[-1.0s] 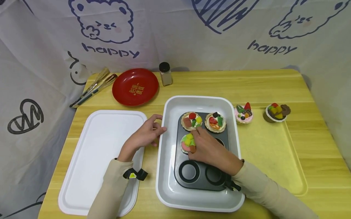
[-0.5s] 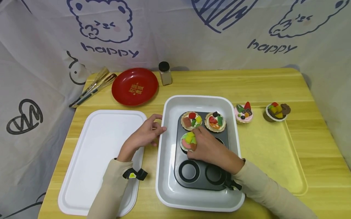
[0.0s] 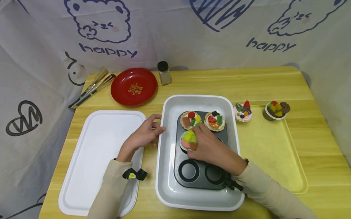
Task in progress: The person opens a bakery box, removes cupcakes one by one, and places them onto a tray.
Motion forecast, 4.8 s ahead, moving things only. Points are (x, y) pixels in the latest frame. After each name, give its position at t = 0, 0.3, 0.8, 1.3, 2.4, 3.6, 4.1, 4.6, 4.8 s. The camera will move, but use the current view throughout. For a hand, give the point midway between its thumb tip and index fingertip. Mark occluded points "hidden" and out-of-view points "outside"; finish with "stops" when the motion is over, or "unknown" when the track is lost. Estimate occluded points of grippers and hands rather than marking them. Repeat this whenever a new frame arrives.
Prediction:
cupcake with yellow-green and pink toppings: (189, 141) (192, 138) (205, 131) (224, 126) (278, 123) (285, 129) stops
right hand: (188, 139) (192, 136) (203, 130) (221, 126) (270, 124) (277, 130) stops

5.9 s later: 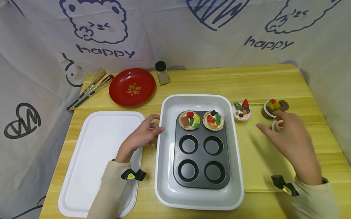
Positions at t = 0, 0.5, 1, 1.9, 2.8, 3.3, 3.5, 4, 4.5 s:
right hand: (259, 122) (235, 116) (213, 113) (205, 115) (209, 121) (209, 121) (209, 121) (209, 120) (210, 117)

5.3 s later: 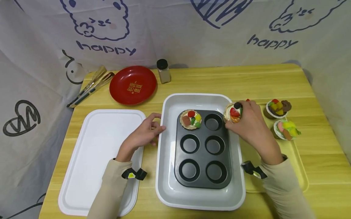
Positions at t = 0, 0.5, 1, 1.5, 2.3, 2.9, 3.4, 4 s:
cream cupcake with strawberry and blackberry: (234, 113) (246, 114) (253, 123) (250, 129) (249, 132) stops
right hand: (229, 113) (241, 114) (248, 122) (244, 128) stops

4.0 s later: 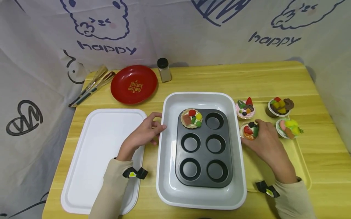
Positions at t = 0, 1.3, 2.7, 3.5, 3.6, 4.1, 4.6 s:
right hand: (244, 128) (206, 111) (187, 119) (188, 120) (188, 120) (188, 119) (191, 116)

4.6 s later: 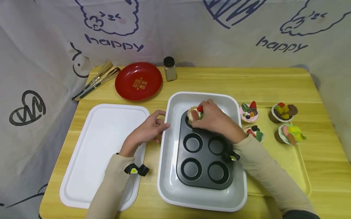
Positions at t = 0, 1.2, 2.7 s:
cream cupcake with chocolate square and red berry: (196, 114) (248, 118) (295, 154)
right hand: (195, 116) (241, 116) (284, 151)

